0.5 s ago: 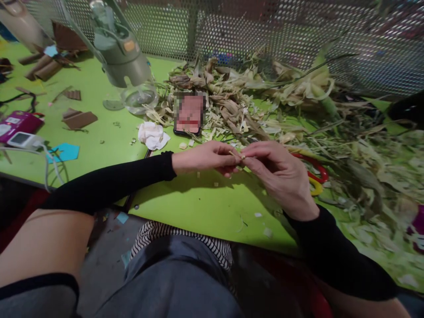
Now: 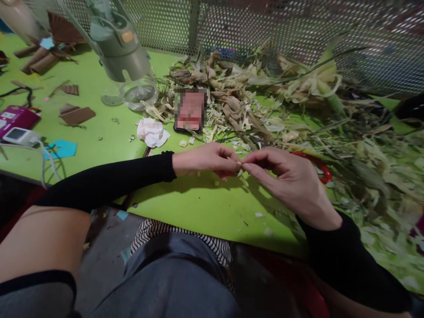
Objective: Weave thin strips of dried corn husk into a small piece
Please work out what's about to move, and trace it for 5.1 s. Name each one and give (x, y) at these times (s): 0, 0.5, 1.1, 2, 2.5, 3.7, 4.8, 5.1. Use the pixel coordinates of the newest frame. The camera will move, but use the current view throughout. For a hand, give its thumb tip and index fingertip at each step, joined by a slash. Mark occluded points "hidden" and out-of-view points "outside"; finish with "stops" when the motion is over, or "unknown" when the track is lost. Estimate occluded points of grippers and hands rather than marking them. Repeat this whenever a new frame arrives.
small woven corn husk strip piece: (240, 165) (236, 170) (231, 171) (238, 166) (239, 164) (242, 159) (246, 160) (245, 150)
left hand: (242, 169)/(239, 172) (238, 167)/(235, 174) (228, 174)/(230, 174) (237, 169)/(236, 166) (241, 167)/(238, 163) (241, 156)/(242, 154) (249, 164)/(244, 161) (241, 148)/(243, 147)
right hand: (243, 162)/(241, 166) (240, 170)/(233, 172) (236, 171)/(232, 175) (244, 166)/(251, 168) (251, 164)/(250, 169) (246, 156)/(245, 155) (246, 159)/(247, 162) (251, 151)/(246, 151)

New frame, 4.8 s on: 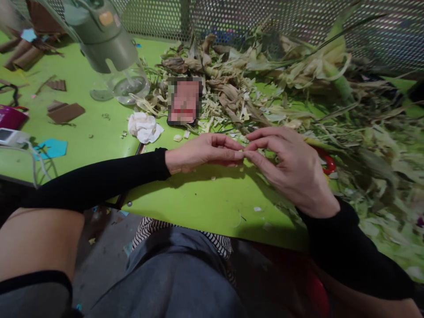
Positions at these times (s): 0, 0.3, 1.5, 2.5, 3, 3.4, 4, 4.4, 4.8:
small woven corn husk strip piece: (244, 153) (242, 142) (243, 150) (238, 156) (232, 147) (233, 149) (234, 153) (235, 168) (236, 146)
left hand: (246, 156)/(242, 153) (239, 140)/(240, 139) (244, 150)/(235, 150) (249, 162)/(233, 159) (249, 159)/(235, 149) (230, 158)/(232, 151) (240, 154)/(237, 154) (245, 169)/(248, 178) (239, 143)/(237, 148)
right hand: (244, 151)/(244, 155) (248, 143)/(243, 144) (242, 144)/(243, 148) (243, 150)/(248, 144) (235, 151)/(237, 157) (237, 151)/(252, 172) (250, 140)/(243, 130) (234, 151)/(237, 164) (237, 147)/(248, 162)

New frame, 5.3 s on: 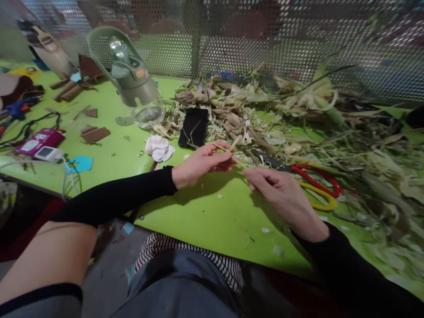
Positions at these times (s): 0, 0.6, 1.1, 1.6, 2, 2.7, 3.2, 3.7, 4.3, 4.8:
small woven corn husk strip piece: (233, 153) (244, 165) (238, 161) (236, 166) (238, 170) (240, 170) (244, 187) (247, 169) (245, 181) (242, 162)
left hand: (236, 153)/(233, 152) (248, 167)/(249, 164) (235, 160)/(243, 162) (242, 170)/(239, 168) (236, 171)/(237, 164) (237, 180)/(241, 174) (250, 194)/(240, 188) (246, 171)/(242, 170) (255, 183)/(247, 185) (242, 165)/(247, 163)
right hand: (240, 169)/(251, 192) (231, 181)/(244, 197) (250, 162)/(256, 175) (234, 175)/(257, 194) (243, 162)/(244, 165) (240, 164)/(240, 165) (240, 167)/(245, 178) (245, 160)/(247, 167) (240, 166)/(245, 174) (259, 153)/(257, 150)

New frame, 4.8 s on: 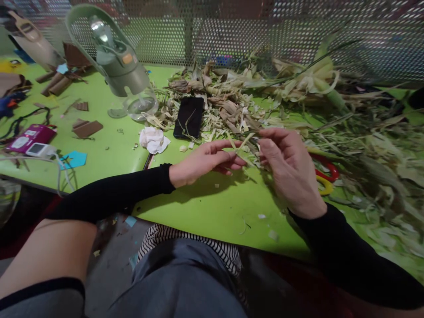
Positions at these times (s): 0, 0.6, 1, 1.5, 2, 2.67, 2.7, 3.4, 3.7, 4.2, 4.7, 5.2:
small woven corn husk strip piece: (238, 150) (232, 149) (235, 155) (232, 155) (236, 152) (234, 156) (233, 155) (232, 157) (233, 159) (232, 160) (230, 160) (237, 159)
left hand: (238, 153)/(243, 151) (235, 150)/(234, 148) (238, 152)/(236, 151) (232, 156)/(233, 151) (239, 155)/(233, 147) (239, 161)/(236, 154) (237, 158)/(235, 153) (236, 163)/(234, 159) (238, 164)/(231, 163) (235, 162)/(231, 161) (235, 167)/(234, 165) (241, 159)/(233, 165)
right hand: (256, 139)/(253, 137) (220, 160)/(222, 174) (221, 172)/(230, 185) (238, 155)/(236, 162) (239, 153)/(241, 161) (235, 158)/(239, 163) (236, 157)/(239, 159) (235, 159)/(233, 160) (234, 155)/(244, 154) (235, 160)/(234, 158) (233, 161)/(232, 160) (234, 159)/(239, 163)

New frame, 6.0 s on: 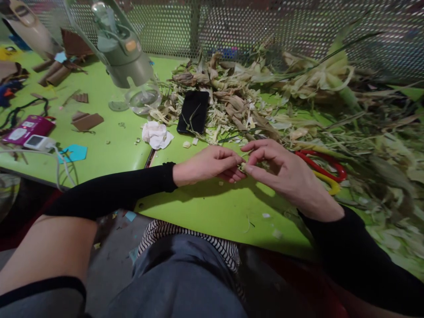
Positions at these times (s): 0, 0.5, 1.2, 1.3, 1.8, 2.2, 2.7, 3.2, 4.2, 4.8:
left hand: (246, 157)/(243, 169) (241, 157)/(239, 168) (241, 161)/(241, 170) (242, 164)/(242, 171) (240, 168)/(241, 168) (242, 176)/(241, 172) (241, 166)/(243, 162) (247, 171)/(247, 169) (253, 174)/(249, 166) (261, 171)/(251, 166)
right hand: (244, 164)/(249, 169) (245, 165)/(242, 171) (254, 169)/(240, 176) (250, 170)/(241, 175) (250, 169)/(244, 173) (242, 172)/(250, 173) (248, 163)/(248, 167) (254, 170)/(252, 175) (249, 166)/(249, 170) (248, 163)/(252, 161)

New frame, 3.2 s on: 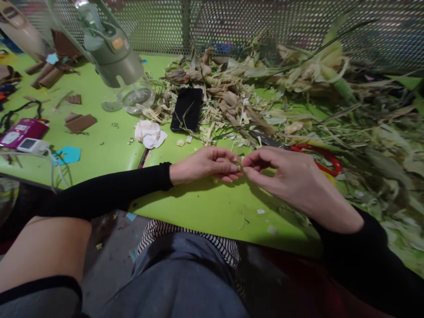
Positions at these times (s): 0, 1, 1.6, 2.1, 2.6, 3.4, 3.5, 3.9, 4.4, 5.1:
small woven corn husk strip piece: (240, 166) (239, 163) (242, 161) (244, 157) (242, 156) (211, 293) (209, 307) outside outside (228, 182)
left hand: (240, 167)/(241, 165) (245, 170)/(242, 161) (252, 166)/(244, 162) (246, 162)/(240, 157) (247, 157)/(240, 152) (216, 284)/(209, 275) (211, 305)/(204, 285) outside/(197, 315) outside/(216, 313) (227, 181)/(229, 183)
right hand: (247, 166)/(245, 170) (241, 161)/(242, 166) (240, 159)/(245, 156) (246, 144)/(257, 151) (240, 151)/(247, 152) (205, 317)/(222, 291) outside/(219, 304) outside/(223, 312) outside/(216, 308) (224, 181)/(236, 187)

